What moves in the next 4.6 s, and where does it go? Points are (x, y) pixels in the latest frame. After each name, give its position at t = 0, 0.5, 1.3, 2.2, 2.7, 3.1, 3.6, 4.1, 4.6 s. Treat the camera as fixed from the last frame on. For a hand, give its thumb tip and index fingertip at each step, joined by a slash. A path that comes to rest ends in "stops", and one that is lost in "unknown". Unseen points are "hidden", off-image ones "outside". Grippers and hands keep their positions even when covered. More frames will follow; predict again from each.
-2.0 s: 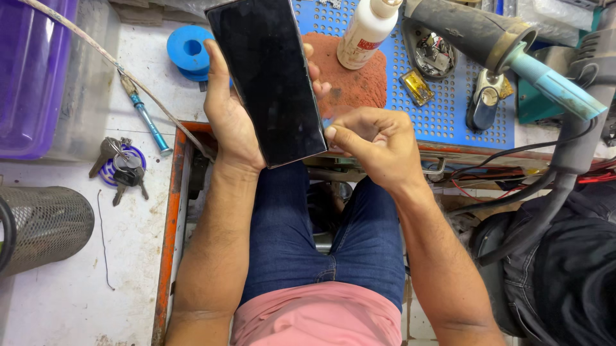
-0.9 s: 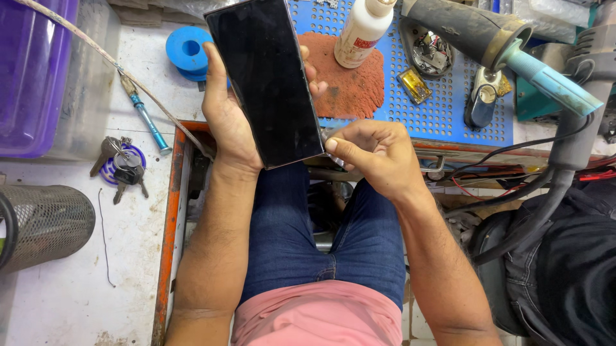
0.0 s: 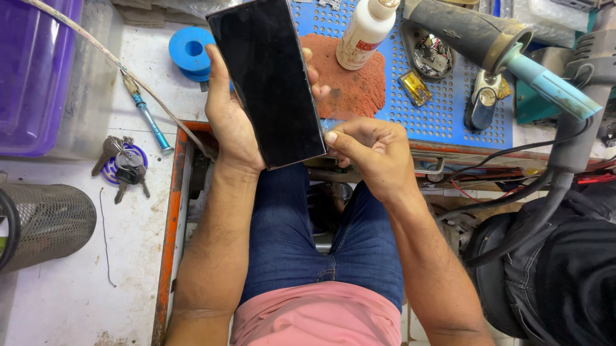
black smartphone: (269, 83) (271, 85) (295, 122) (306, 180) (301, 154) (317, 121) (341, 166) (340, 188) (326, 181)
clear oval plastic sheet: (345, 133) (348, 138) (361, 170) (360, 250) (367, 202) (394, 162) (403, 202) (389, 215) (382, 222)
left hand: (202, 49)/(287, 48) (205, 50)/(290, 48) (232, 76)/(333, 98) (267, 127)/(331, 156) (253, 109)/(322, 117) (262, 76)/(339, 76) (293, 119)/(370, 131) (310, 136)/(347, 131) (283, 137)/(348, 135)
right hand: (332, 138)/(329, 138) (332, 139)/(331, 141) (351, 169)/(355, 145) (372, 196)/(371, 172) (423, 175)/(430, 149) outside (364, 103)/(360, 80) (277, 128)/(255, 107) (331, 102)/(337, 89)

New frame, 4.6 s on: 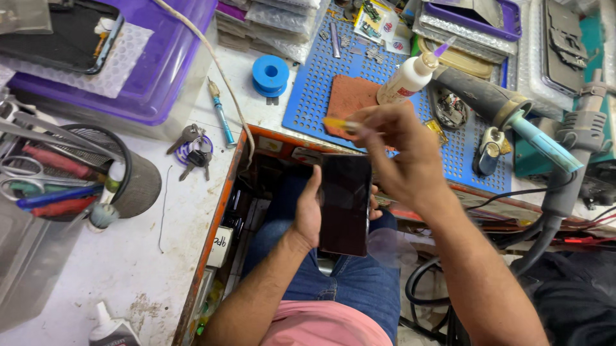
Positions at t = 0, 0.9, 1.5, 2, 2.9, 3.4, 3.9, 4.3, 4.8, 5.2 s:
black smartphone: (345, 204) (337, 193) (332, 185) (340, 175) (335, 186) (335, 190) (337, 191) (337, 192) (328, 188) (328, 188)
clear oval plastic sheet: (391, 249) (387, 231) (383, 226) (388, 217) (384, 245) (383, 247) (385, 247) (385, 247) (380, 254) (381, 253)
white and yellow plastic pry card: (344, 127) (315, 125) (395, 116) (418, 137) (410, 153) (408, 161) (411, 163) (410, 167) (407, 184) (394, 203)
left hand: (313, 159)/(370, 167) (304, 145)/(364, 154) (294, 146)/(353, 156) (304, 132)/(362, 142) (301, 136)/(366, 153) (301, 141)/(366, 163) (303, 141)/(370, 163) (301, 145)/(366, 162) (294, 139)/(359, 172) (294, 141)/(359, 170)
right hand: (364, 135)/(372, 126) (323, 132)/(322, 122) (391, 123)/(394, 98) (411, 138)/(414, 125) (393, 152)/(389, 150) (391, 158)/(390, 152) (392, 159)/(389, 155) (391, 160)/(388, 156) (390, 181)/(391, 174) (375, 203)/(376, 196)

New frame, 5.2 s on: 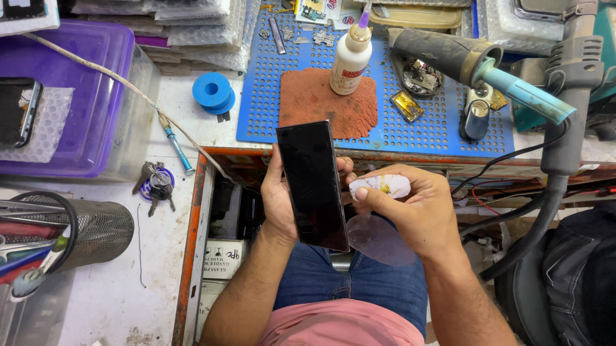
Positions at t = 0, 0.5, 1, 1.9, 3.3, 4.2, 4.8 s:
black smartphone: (313, 185) (306, 180) (278, 159) (286, 165) (292, 163) (282, 159) (281, 187)
clear oval plastic sheet: (380, 240) (379, 230) (362, 190) hidden (337, 230) (354, 191) (341, 199)
white and yellow plastic pry card: (381, 186) (393, 153) (364, 142) (362, 193) (370, 202) (375, 174) (311, 140)
left hand: (269, 145)/(339, 159) (259, 142)/(324, 145) (213, 140)/(291, 125) (249, 163)/(306, 137) (266, 159)/(316, 133) (240, 148)/(300, 127) (237, 177)/(290, 153)
right hand: (360, 191)/(361, 183) (376, 154)/(383, 137) (363, 139)/(359, 132) (350, 196)/(348, 185) (351, 202)/(353, 195) (361, 171)/(360, 162) (269, 95)/(254, 89)

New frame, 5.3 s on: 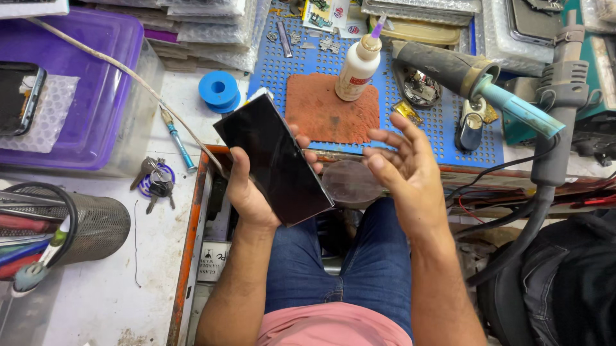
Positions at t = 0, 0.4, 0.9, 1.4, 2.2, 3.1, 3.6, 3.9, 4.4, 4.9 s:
black smartphone: (275, 160) (290, 129) (289, 149) (313, 119) (322, 128) (327, 138) (328, 144) (325, 145) (325, 171) (315, 170)
clear oval plastic sheet: (351, 182) (359, 173) (345, 145) (389, 165) (391, 171) (391, 172) (390, 159) (391, 158) (396, 181) (385, 177)
left hand: (230, 148)/(291, 125) (251, 125)/(306, 106) (244, 121)/(299, 108) (283, 111)/(344, 102) (326, 123)/(347, 109) (337, 134)/(356, 114) (337, 143)/(356, 122) (331, 145)/(355, 122) (291, 158)/(351, 146) (239, 117)/(296, 97)
right hand: (368, 160)/(385, 117) (350, 174)/(350, 158) (335, 163)/(333, 163) (370, 168)/(370, 169) (373, 173)/(375, 177) (374, 176)/(373, 178) (370, 161)/(371, 164) (367, 167)/(365, 162) (364, 197)/(366, 186) (352, 185)/(353, 175)

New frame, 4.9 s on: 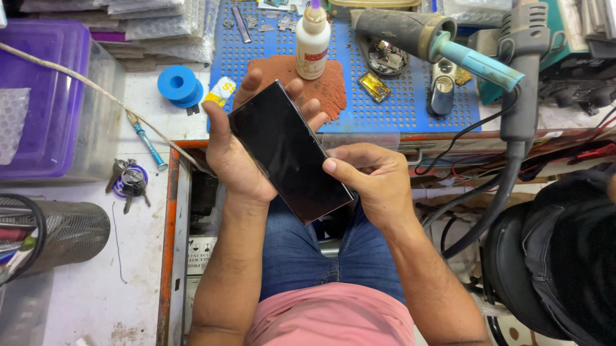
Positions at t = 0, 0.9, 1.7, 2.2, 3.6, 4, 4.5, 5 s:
black smartphone: (289, 153) (293, 173) (292, 174) (293, 174) (295, 180) (295, 182) (296, 184) (292, 175)
clear oval plastic sheet: (364, 152) (359, 175) (352, 171) (360, 180) (360, 183) (357, 173) (361, 183) (366, 196)
left hand: (200, 108)/(255, 81) (223, 129)/(266, 130) (233, 131)/(270, 132) (240, 129)/(275, 129) (245, 133)/(278, 135) (249, 136)/(281, 137) (247, 140)/(282, 140) (228, 133)/(268, 134)
right hand: (331, 164)/(332, 154) (345, 182)/(345, 182) (334, 175)/(335, 173) (340, 184)/(342, 185) (338, 186)/(340, 191) (334, 176)/(336, 176) (341, 190)/(349, 194) (347, 207)/(355, 206)

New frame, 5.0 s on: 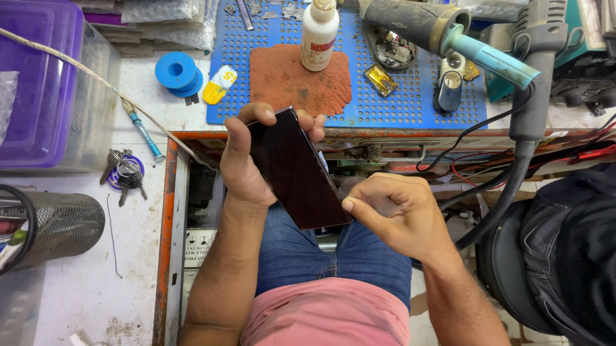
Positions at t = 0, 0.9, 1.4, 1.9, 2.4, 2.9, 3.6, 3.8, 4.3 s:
black smartphone: (294, 170) (290, 172) (285, 167) (281, 163) (272, 163) (276, 164) (278, 167) (280, 171) (289, 180)
clear oval plastic sheet: (368, 192) (365, 192) (364, 170) (357, 160) (348, 152) (345, 145) (352, 157) (350, 159) (348, 153)
small dark shim: hidden hidden hidden hidden hidden hidden hidden (410, 57) (337, 161)
left hand: (229, 124)/(269, 127) (227, 128)/(263, 131) (211, 120)/(251, 122) (203, 138)/(244, 134) (191, 135)/(229, 130) (194, 136)/(227, 124) (202, 141)/(236, 131) (215, 151)/(249, 141) (226, 161)/(257, 152)
right hand: (348, 203)/(356, 203) (346, 199)/(349, 200) (351, 198)/(350, 180) (363, 189)/(361, 157) (382, 148)/(379, 128) outside outside (428, 63)/(432, 61) (338, 176)/(342, 154)

